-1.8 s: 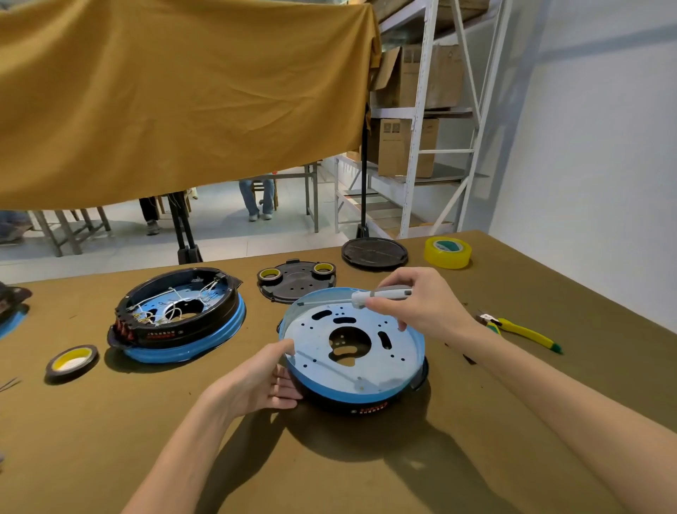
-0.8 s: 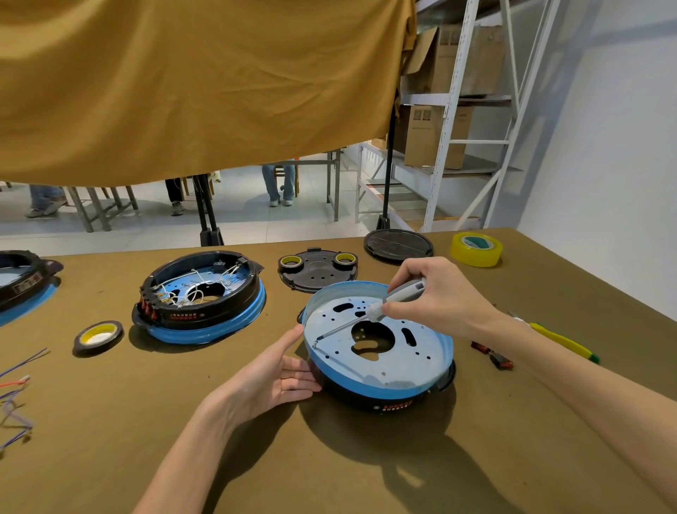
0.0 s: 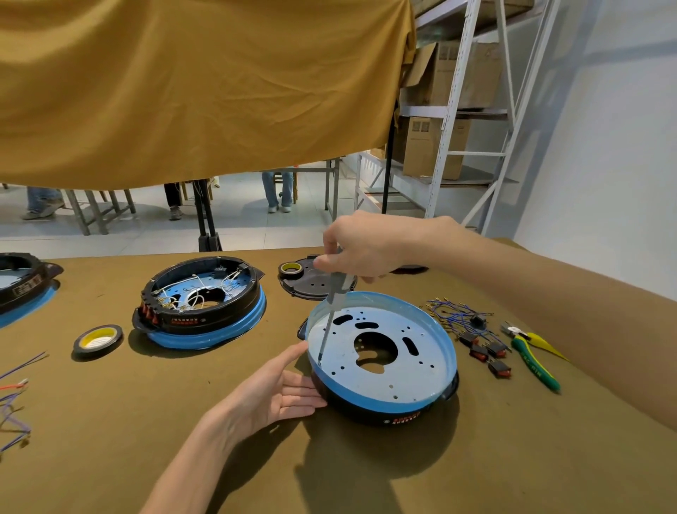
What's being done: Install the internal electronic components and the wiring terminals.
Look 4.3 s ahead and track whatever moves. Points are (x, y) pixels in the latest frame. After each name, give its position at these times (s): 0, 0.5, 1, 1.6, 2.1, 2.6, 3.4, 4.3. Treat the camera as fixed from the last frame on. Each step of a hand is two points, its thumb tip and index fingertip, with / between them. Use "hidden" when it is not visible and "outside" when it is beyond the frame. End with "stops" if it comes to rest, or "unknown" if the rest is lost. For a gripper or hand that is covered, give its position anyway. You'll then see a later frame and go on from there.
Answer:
right hand: (313, 259)/(332, 261) (318, 279)/(314, 245) (308, 269)/(315, 240) (300, 265)/(306, 246) (323, 276)/(317, 250) (337, 288)/(313, 247) (327, 274)/(310, 236) (322, 269)/(320, 237)

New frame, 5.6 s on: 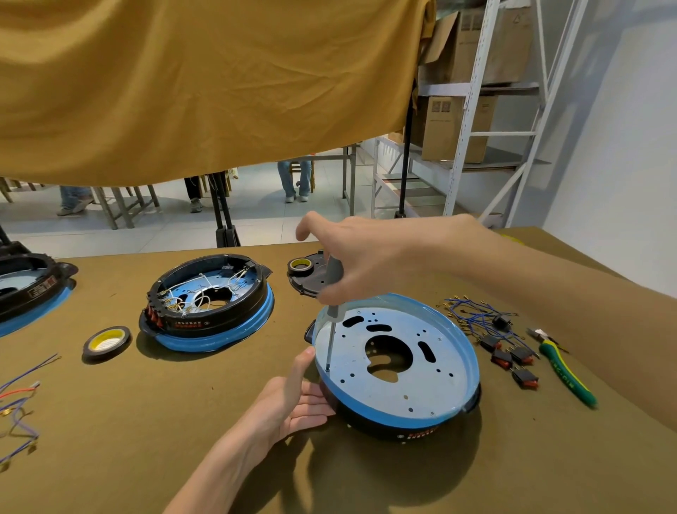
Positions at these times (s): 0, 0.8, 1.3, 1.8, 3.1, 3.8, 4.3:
left hand: (316, 347)/(327, 390) (316, 346)/(326, 389) (327, 356)/(326, 385) (329, 359)/(325, 385) stops
right hand: (316, 292)/(304, 242) (321, 294)/(299, 244) (326, 294)/(304, 248) (323, 300)/(299, 252) (331, 301)/(337, 286) (329, 299)/(329, 296) (321, 302)/(328, 298)

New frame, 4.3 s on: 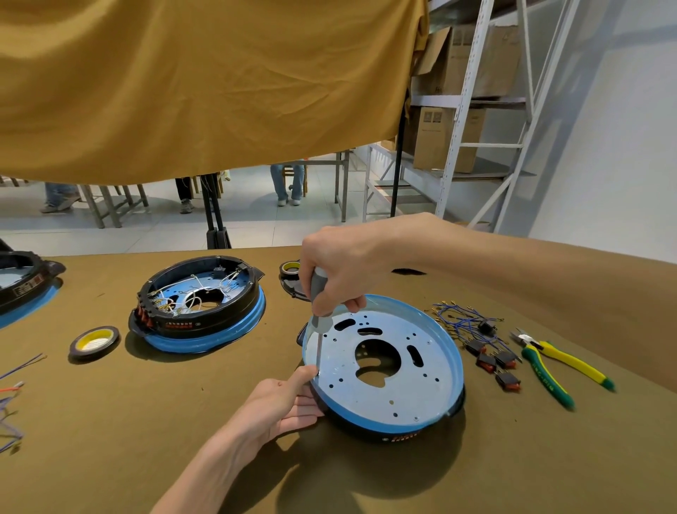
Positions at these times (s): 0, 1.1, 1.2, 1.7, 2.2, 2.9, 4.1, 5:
gray-handled screwdriver: (322, 320) (470, 359) (477, 359) stops
round blue and black housing without wires: (383, 367) (369, 338) (369, 353) (369, 367) (365, 368) (370, 367) (365, 376) (367, 392)
left hand: (319, 364)/(315, 391) (376, 388)/(390, 319) (380, 413)/(399, 344) (396, 430)/(393, 386) (384, 414)/(377, 398) (382, 414)/(363, 398) (328, 362)/(307, 328) (318, 346)/(321, 352)
right hand: (313, 304)/(321, 300) (462, 368)/(468, 354) (467, 355)/(469, 343) (400, 377)/(402, 389) (400, 408)/(407, 398) (393, 422)/(393, 403) (348, 394)/(357, 383) (328, 380)/(325, 342)

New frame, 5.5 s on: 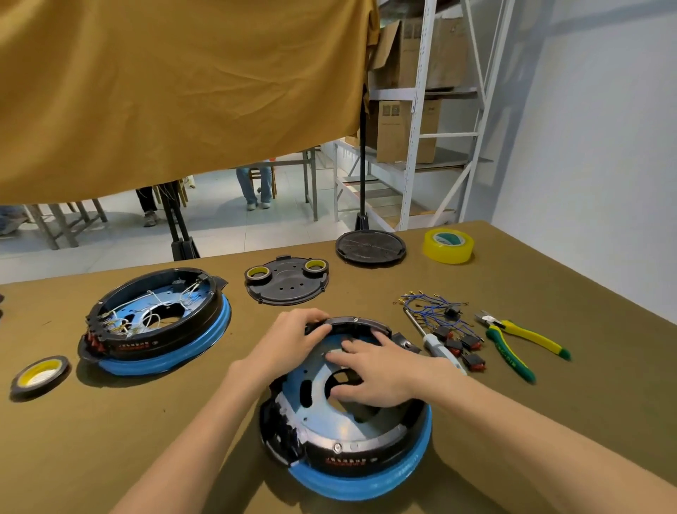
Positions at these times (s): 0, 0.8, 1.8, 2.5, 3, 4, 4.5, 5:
round blue and black housing without wires: (346, 406) (350, 403) (351, 401) (346, 406) (345, 409) (339, 389) (348, 372) (348, 370)
left hand: (331, 325)/(335, 317) (304, 325)/(290, 338) (296, 348)/(280, 339) (315, 356)/(298, 338) (323, 342)/(312, 317) (358, 356)/(355, 334) (345, 346)/(356, 353) (344, 346)/(353, 361)
right hand: (330, 388)/(326, 351) (318, 397)/(310, 354) (316, 367)/(318, 362) (366, 343)/(373, 340) (363, 347)/(382, 343) (392, 342)/(397, 345) (463, 343)/(454, 340) (451, 348)/(455, 336)

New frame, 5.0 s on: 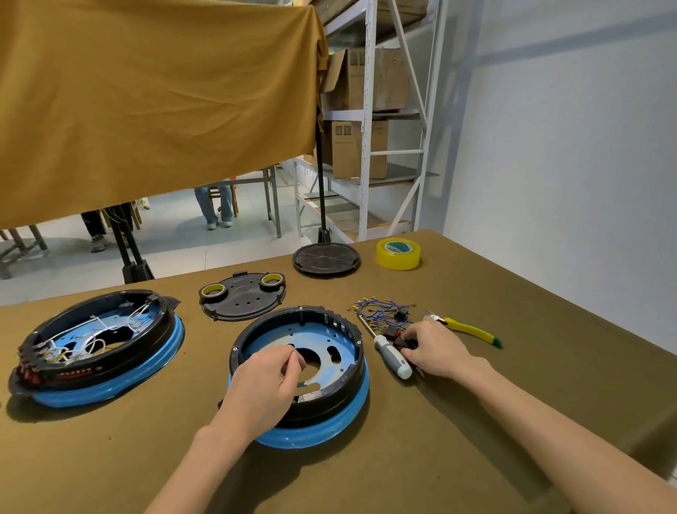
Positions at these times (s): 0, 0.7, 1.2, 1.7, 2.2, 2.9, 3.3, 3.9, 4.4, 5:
round blue and black housing without wires: (299, 375) (300, 372) (299, 371) (300, 372) (305, 367) (282, 362) stops
small black socket component: (401, 316) (403, 306) (369, 303) (332, 331) (333, 322) (313, 375) (309, 380) (307, 378) (305, 376) (304, 370)
left hand: (294, 352)/(304, 366) (295, 350)/(305, 368) (300, 353)/(308, 362) (263, 360)/(281, 371) (275, 387)/(274, 358) (269, 389)/(276, 368) (273, 392)/(278, 370) stops
right hand: (399, 347)/(403, 336) (395, 310)/(403, 311) (372, 317)/(360, 296) (322, 342)/(324, 326) (321, 327)/(318, 312) (302, 382)/(290, 365) (296, 389)/(288, 367) (294, 386)/(283, 366) (296, 382)/(284, 362) (294, 376)/(292, 358)

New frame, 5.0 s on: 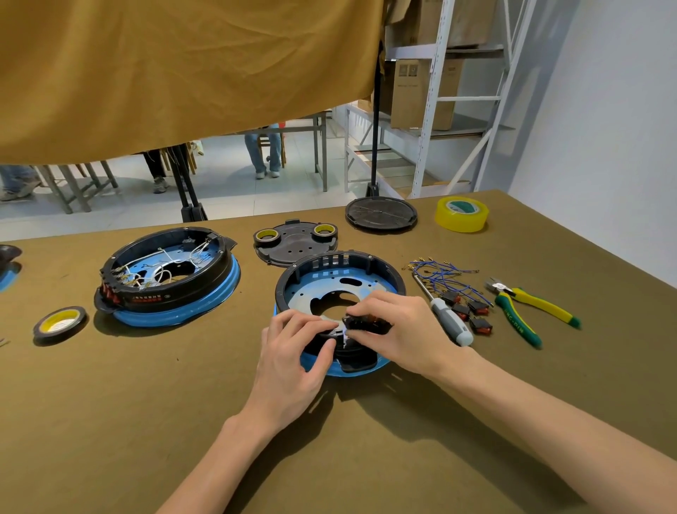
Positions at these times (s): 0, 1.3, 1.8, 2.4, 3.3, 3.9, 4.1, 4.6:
small black socket component: (362, 323) (348, 323) (348, 327) (351, 333) (348, 333) (346, 333) (349, 332) (355, 334)
left hand: (331, 340)/(333, 322) (333, 336)/(337, 309) (333, 338)/(340, 310) (333, 342)/(340, 319) (325, 349)/(325, 321) (338, 343)/(331, 326) (336, 344)/(335, 320) (332, 344)/(338, 324)
right hand: (352, 328)/(349, 310) (357, 317)/(340, 304) (354, 327)/(345, 305) (356, 333)/(345, 312) (342, 302)/(341, 291) (338, 303)/(358, 322) (337, 307)/(354, 327) (340, 317)/(343, 316)

